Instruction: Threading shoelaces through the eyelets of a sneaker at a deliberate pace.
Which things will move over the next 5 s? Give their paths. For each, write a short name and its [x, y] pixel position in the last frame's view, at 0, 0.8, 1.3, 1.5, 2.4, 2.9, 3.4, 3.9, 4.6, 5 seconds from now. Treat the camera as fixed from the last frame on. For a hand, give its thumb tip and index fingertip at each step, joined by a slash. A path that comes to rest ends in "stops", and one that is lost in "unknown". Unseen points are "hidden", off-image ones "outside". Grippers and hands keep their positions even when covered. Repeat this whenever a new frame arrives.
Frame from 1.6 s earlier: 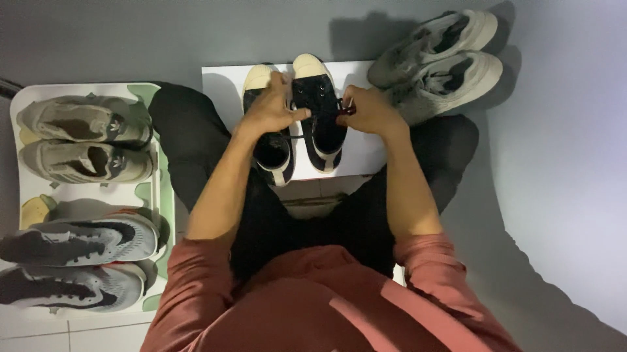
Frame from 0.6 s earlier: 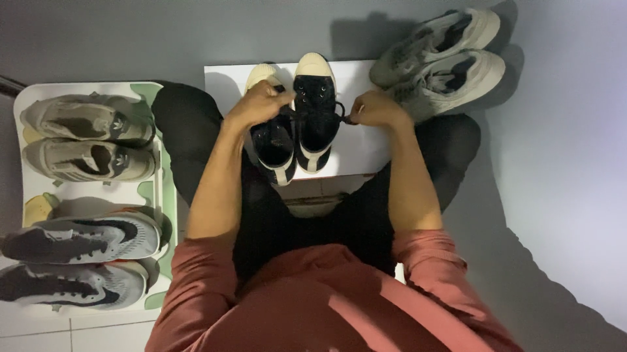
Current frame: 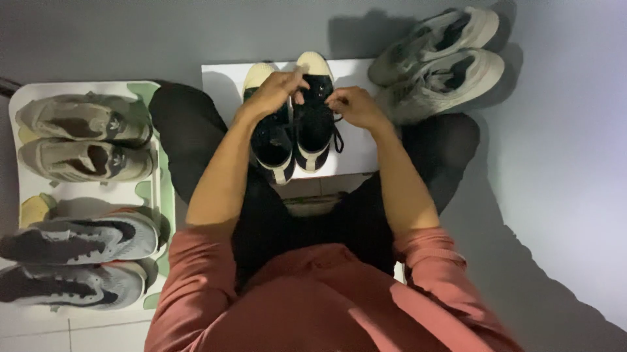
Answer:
left hand: [301, 71]/[307, 90] [300, 86]/[296, 83] [297, 100]/[295, 94] [295, 101]/[298, 100] [305, 106]/[307, 104] [317, 107]/[316, 103] [309, 84]/[301, 94] [282, 66]/[286, 81] [301, 115]/[303, 110] [290, 114]/[294, 110]
right hand: [327, 99]/[326, 104] [326, 106]/[323, 106] [335, 86]/[333, 86] [341, 89]/[340, 93] [323, 106]/[325, 108] [337, 101]/[332, 100] [330, 103]/[327, 108] [335, 101]/[334, 100] [326, 114]/[340, 120] [337, 109]/[344, 119]

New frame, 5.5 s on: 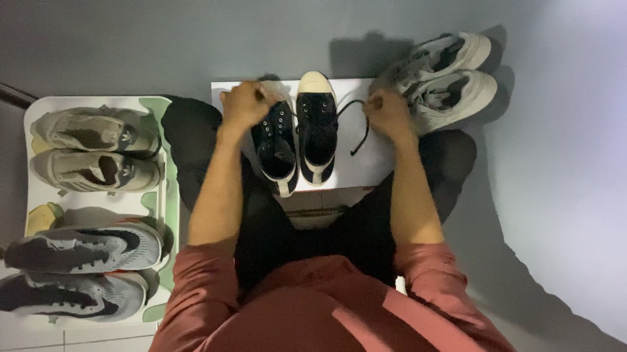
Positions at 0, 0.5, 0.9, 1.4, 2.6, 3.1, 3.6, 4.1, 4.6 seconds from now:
black shoelace: [328, 118] [318, 129] [318, 127] [333, 115] [337, 113] [317, 96] [313, 99] [318, 104] [318, 103]
left hand: [268, 97]/[266, 101] [317, 137]/[307, 130] [310, 133]/[309, 131] [297, 102]/[289, 108] [314, 107]/[317, 113] [329, 94]/[316, 117] [323, 113]/[326, 106] [323, 110]/[326, 102] [326, 110]/[325, 99]
right hand: [365, 104]/[370, 107] [322, 135]/[330, 125] [324, 127]/[331, 125] [348, 93]/[349, 99] [346, 92]/[344, 99] [320, 100]/[325, 98] [333, 133]/[326, 139] [332, 112]/[323, 100] [324, 108]/[322, 93]

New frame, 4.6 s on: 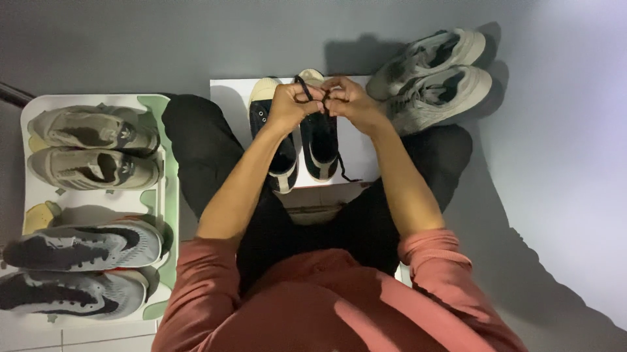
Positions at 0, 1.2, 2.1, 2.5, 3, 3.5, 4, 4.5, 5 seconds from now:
black shoelace: [317, 99] [321, 108] [323, 113] [324, 104] [321, 101] [322, 105] [317, 111] [327, 112] [323, 107]
left hand: [326, 106]/[324, 95] [320, 114]/[322, 102] [305, 79]/[306, 96] [313, 90]/[319, 95] [333, 104]/[327, 101] [317, 91]/[322, 103] [322, 96]/[322, 104] [322, 112]/[328, 109] [320, 113]/[313, 108]
right hand: [324, 104]/[321, 88] [340, 118]/[321, 105] [345, 86]/[347, 102] [340, 94]/[335, 97] [326, 99]/[333, 96] [324, 99]/[322, 97] [320, 104]/[326, 106] [330, 105]/[326, 93] [333, 105]/[331, 102]

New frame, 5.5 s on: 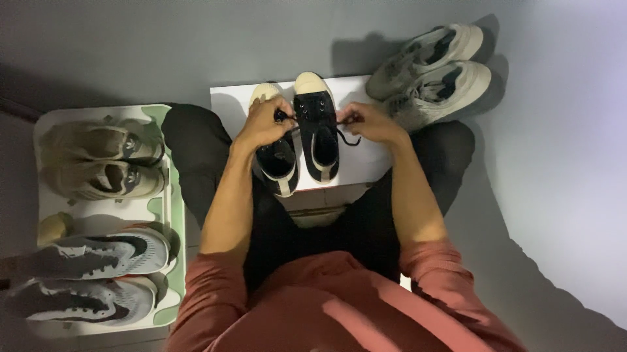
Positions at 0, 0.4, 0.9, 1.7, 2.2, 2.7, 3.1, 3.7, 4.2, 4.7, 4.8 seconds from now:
black sneaker with cream toe cap: [316, 127] [316, 127] [316, 127] [316, 128] [315, 127] [315, 127] [317, 130] [315, 131] [349, 125] [344, 123] [344, 123]
black shoelace: [317, 121] [323, 123] [335, 126] [322, 138] [315, 135] [312, 128] [319, 113] [319, 113] [348, 107] stops
left hand: [295, 124]/[291, 116] [308, 135]/[305, 131] [332, 116]/[335, 117] [313, 148]/[310, 153] [309, 134]/[316, 131] [309, 136]/[302, 140] [318, 118]/[309, 121] [324, 117]/[304, 109] [347, 106]/[332, 103] [281, 128]/[250, 108] [284, 130]/[250, 109]
right hand: [345, 128]/[339, 120] [340, 126]/[335, 122] [331, 138]/[324, 109] [323, 140]/[321, 138] [324, 160]/[322, 160] [320, 148]/[323, 149] [331, 136]/[330, 148] [334, 143]/[339, 145] [363, 132]/[365, 141] [283, 167]/[288, 142] [288, 161]/[287, 142]

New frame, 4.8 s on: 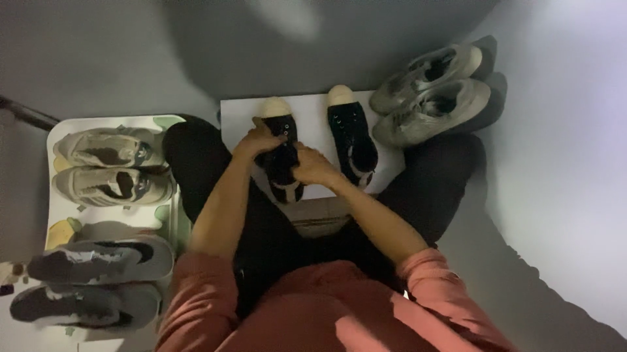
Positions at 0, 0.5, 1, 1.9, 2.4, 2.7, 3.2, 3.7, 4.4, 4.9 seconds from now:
black sneaker with cream toe cap: [280, 150] [300, 144] [296, 144] [297, 145] [300, 144] [298, 144] [303, 147] [306, 153] stops
black shoelace: hidden hidden hidden hidden hidden hidden [314, 89] [303, 102] [283, 109] [270, 102]
left hand: [289, 140]/[255, 120] [315, 140]/[280, 129] [289, 155]/[293, 149] [293, 146]/[285, 153] [285, 140]/[285, 152] [289, 139]/[290, 140] [301, 154]/[299, 152] [290, 136]/[291, 133] [298, 108]/[288, 103] [264, 98]/[264, 92]
right hand: [292, 169]/[291, 151] [320, 157]/[314, 132] [306, 170]/[309, 171] [300, 165]/[304, 167] [300, 161]/[303, 161] [305, 168]/[309, 165] [330, 97]/[318, 80] [310, 107]/[312, 102] [298, 139]/[288, 124] [345, 83]/[347, 96]

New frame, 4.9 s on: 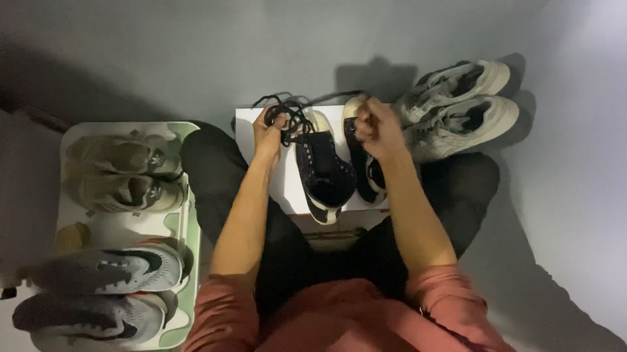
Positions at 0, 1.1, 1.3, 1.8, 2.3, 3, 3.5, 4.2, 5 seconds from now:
left hand: [283, 113]/[283, 107] [278, 147]/[271, 139] [293, 135]/[283, 125] [305, 134]/[309, 137] [295, 146]/[301, 143] [300, 143]/[300, 144] [310, 151]/[308, 148] [307, 150]/[305, 138] [302, 143]/[302, 136]
right hand: [367, 102]/[368, 114] [356, 117]/[356, 111] [345, 114]/[344, 113] [343, 108]/[336, 117] [331, 138]/[335, 129] [333, 135]/[335, 131] [330, 136]/[333, 129] [322, 154]/[347, 134] [323, 136]/[324, 140]

